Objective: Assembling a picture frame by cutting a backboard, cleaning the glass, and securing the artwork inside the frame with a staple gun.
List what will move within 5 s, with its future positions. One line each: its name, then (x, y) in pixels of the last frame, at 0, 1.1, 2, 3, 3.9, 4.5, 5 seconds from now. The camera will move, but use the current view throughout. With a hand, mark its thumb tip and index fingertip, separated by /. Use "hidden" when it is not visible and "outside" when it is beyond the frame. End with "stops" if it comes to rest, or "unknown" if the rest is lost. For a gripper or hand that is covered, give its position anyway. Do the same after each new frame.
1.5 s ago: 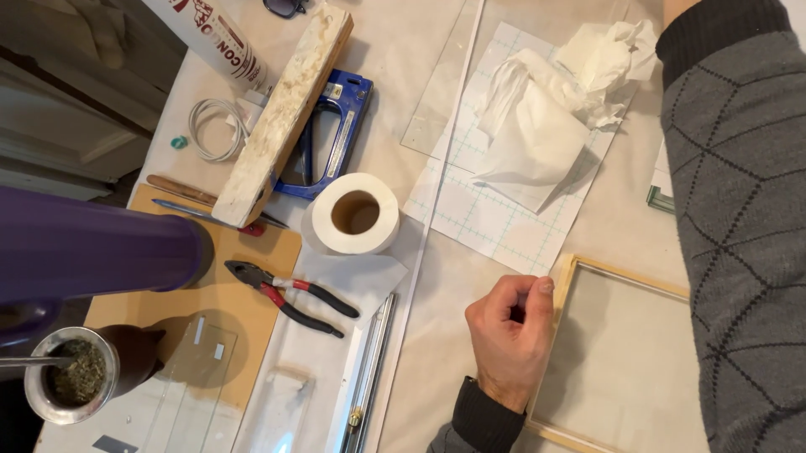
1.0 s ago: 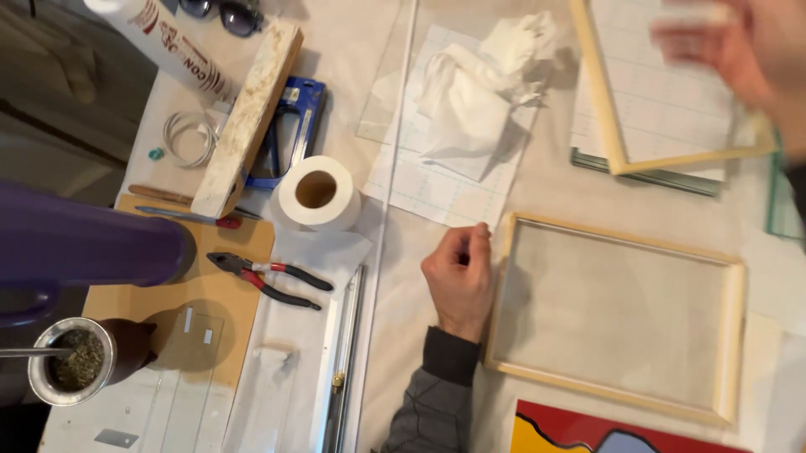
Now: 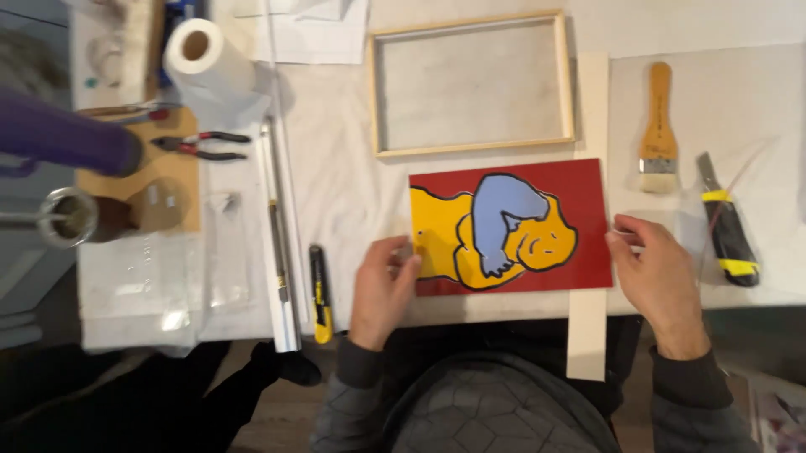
light wooden picture frame with glass: (471, 84) (471, 84) (471, 84) (471, 189) (470, 195) (471, 196) (491, 176)
red, yellow and blue artwork with white back: (510, 226) (485, 127) (477, 80) (471, 191) (470, 200) (470, 195) (487, 168)
left hand: (414, 257)/(407, 240) (370, 148)/(370, 132) (379, 98)/(374, 82) (380, 214)/(369, 201) (443, 190)/(420, 154) (381, 218)/(371, 204) (330, 221)/(339, 201)
right hand: (609, 239)/(618, 221) (582, 140)/(587, 113) (558, 79)/(565, 56) (563, 200)/(577, 173) (516, 185)/(541, 146) (567, 199)/(576, 185) (661, 187)/(658, 171)

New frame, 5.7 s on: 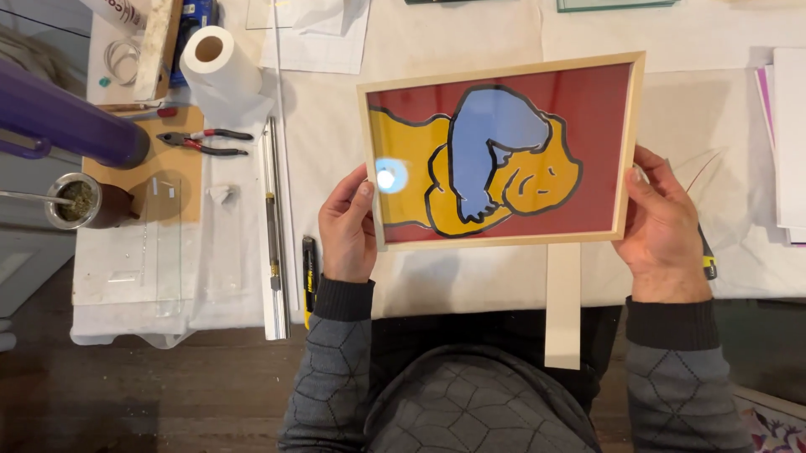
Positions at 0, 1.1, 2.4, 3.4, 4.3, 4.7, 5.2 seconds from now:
light wooden picture frame with glass: (499, 155) (511, 205) (468, 194) (480, 189) stops
red, yellow and blue artwork with white back: (499, 155) (510, 205) (465, 192) (477, 185) stops
long cream cardboard strip: (563, 296) (563, 296) (563, 296) (574, 178) (566, 159) stops
left hand: (365, 185)/(370, 164) (421, 277)/(437, 265) (443, 289)/(398, 234) (443, 289)/(415, 235) (439, 292)/(406, 233) (442, 290)/(415, 232) (200, 77)/(175, 59)
right hand: (637, 167)/(628, 146) (598, 149)/(607, 128) (502, 257)/(540, 198) (607, 287)/(607, 247) (525, 294)/(550, 239) (537, 288)/(554, 246) (439, 335)/(441, 298)

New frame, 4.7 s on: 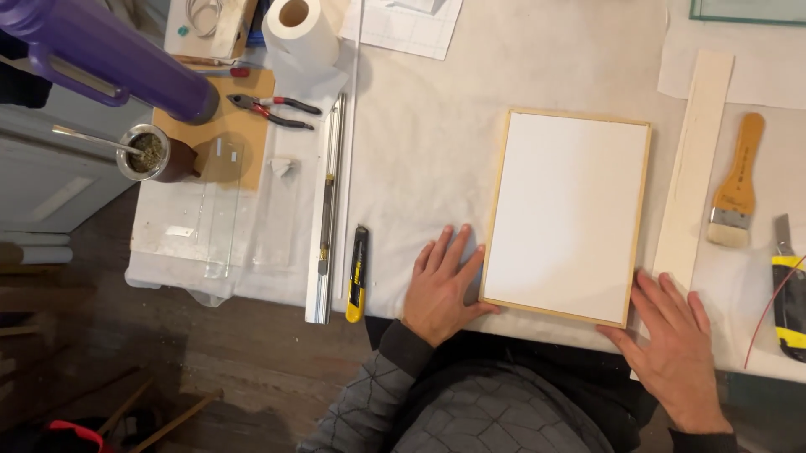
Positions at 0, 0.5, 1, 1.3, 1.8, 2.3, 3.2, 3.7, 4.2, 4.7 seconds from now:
worn wooden block: (236, 25) (236, 25) outside outside (474, 181) (488, 191) stops
blue staple gun: (261, 19) (261, 19) (261, 19) (261, 19) (261, 19) (261, 19) outside (423, 8) (634, 239) (624, 263)
left hand: (499, 313)/(480, 246) (282, 46)/(260, 24) (250, 44)/(223, 47) (271, 31)/(227, 9) (465, 238)/(453, 217) (402, 167)/(374, 143) outside (404, 111)/(401, 96) (537, 294)/(543, 280) (568, 328)/(583, 276)
right hand: (604, 330)/(633, 288) (494, 367)/(503, 328) (545, 334)/(550, 312) (523, 353)/(527, 326) (531, 377)/(530, 346) (476, 373)/(481, 356) (446, 348)/(460, 340) (496, 315)/(491, 317) (662, 231)/(630, 213) (661, 253)/(635, 232)

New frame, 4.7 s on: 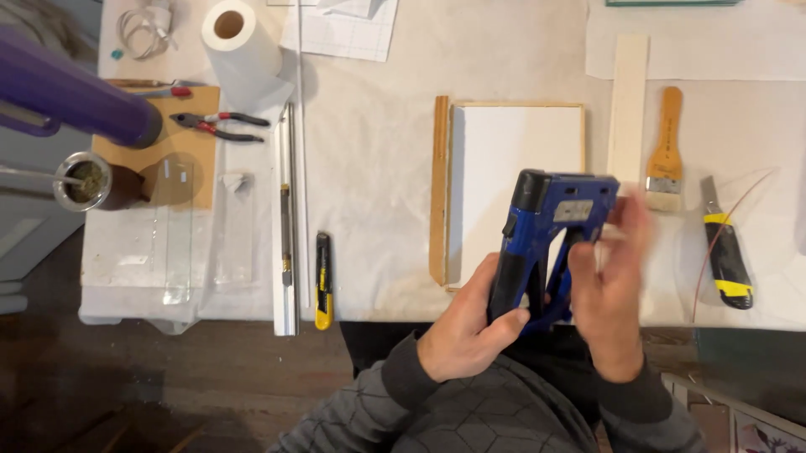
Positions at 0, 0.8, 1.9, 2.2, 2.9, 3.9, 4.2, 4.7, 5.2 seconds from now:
blue staple gun: (550, 245) (643, 196) (501, 135) (497, 137) (493, 138) (509, 159) (500, 225) (494, 233) (491, 232)
left hand: (522, 315)/(530, 263) (452, 183)/(415, 152) (463, 159)/(435, 134) (463, 161)/(436, 138) (462, 161)/(437, 141) (459, 225)/(432, 189) (459, 248)/(428, 210) (460, 242)/(434, 229) (461, 244)/(435, 228)
right hand: (597, 232)/(576, 215) (657, 229)/(670, 218) (500, 157)/(511, 134) (500, 158)/(509, 134) (491, 159)/(518, 144) (510, 186)/(540, 174) (503, 247)/(529, 235) (498, 255)/(529, 244) (498, 255)/(522, 245)

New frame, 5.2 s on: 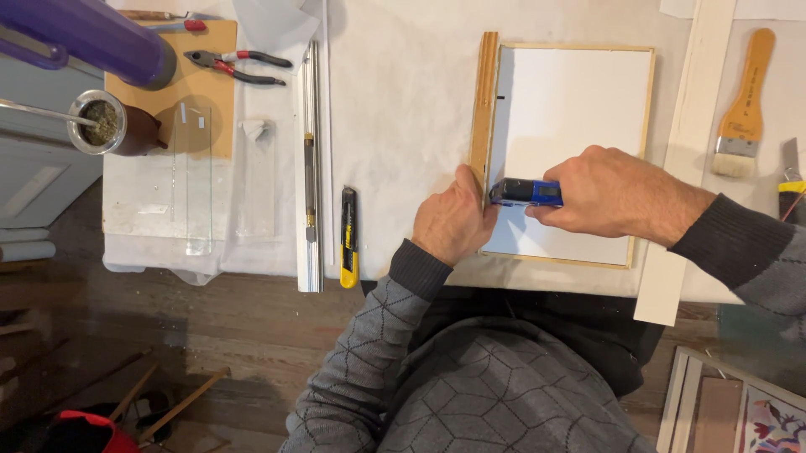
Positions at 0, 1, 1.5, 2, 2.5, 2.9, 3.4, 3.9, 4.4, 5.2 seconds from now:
worn wooden block: (482, 138) (423, 136) (311, 144) (573, 152) (638, 158) (632, 157) (625, 158) (624, 160) (619, 160) (615, 163)
blue staple gun: (533, 193) (538, 174) (426, 170) (421, 176) (412, 173) (512, 95) (590, 87) stops
left hand: (493, 206)/(466, 188) (438, 198)/(413, 191) (360, 227)/(338, 201) (535, 276)/(510, 214) (427, 172)/(408, 174) (498, 126)/(487, 100) (564, 100)/(561, 78) (566, 98)/(564, 78) (568, 98)/(562, 81) (560, 99)/(542, 89)
right hand: (536, 219)/(562, 209) (516, 179)/(524, 189) (396, 164)/(422, 171) (571, 180)/(553, 160) (612, 166)/(652, 161) (615, 132)/(651, 128) (610, 125)/(641, 126) (610, 123)/(641, 120) stops

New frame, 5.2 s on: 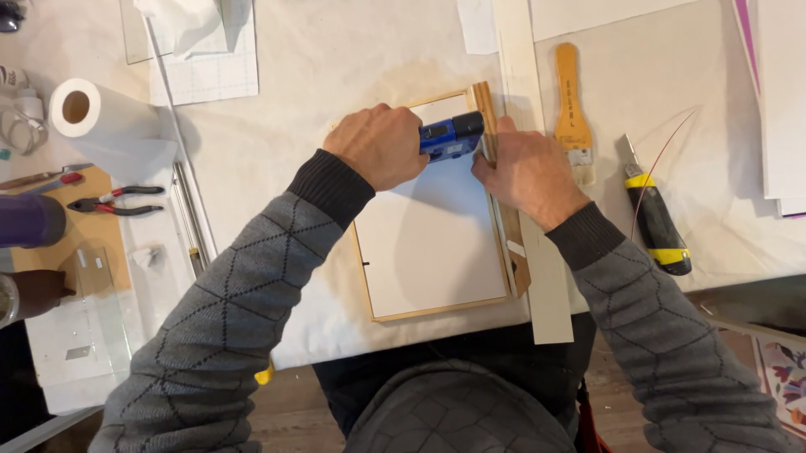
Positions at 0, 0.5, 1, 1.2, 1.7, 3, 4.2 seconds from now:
worn wooden block: (499, 191) (505, 188) (501, 193) (500, 195) (498, 193) (448, 98) (425, 105)
blue staple gun: (445, 138) (449, 173) (466, 242) (465, 244) (468, 246) (422, 284) (424, 199)
left hand: (414, 156)/(398, 150) (432, 202)/(410, 189) (448, 266)/(426, 259) (449, 268)/(424, 259) (440, 263)/(424, 259) (429, 309)/(427, 277) (390, 147)/(387, 112)
right hand: (478, 160)/(507, 144) (489, 217)/(524, 192) (498, 252)/(530, 238) (501, 253)/(528, 237) (501, 257)/(527, 240) (467, 116)/(459, 87) (410, 193)/(422, 200)

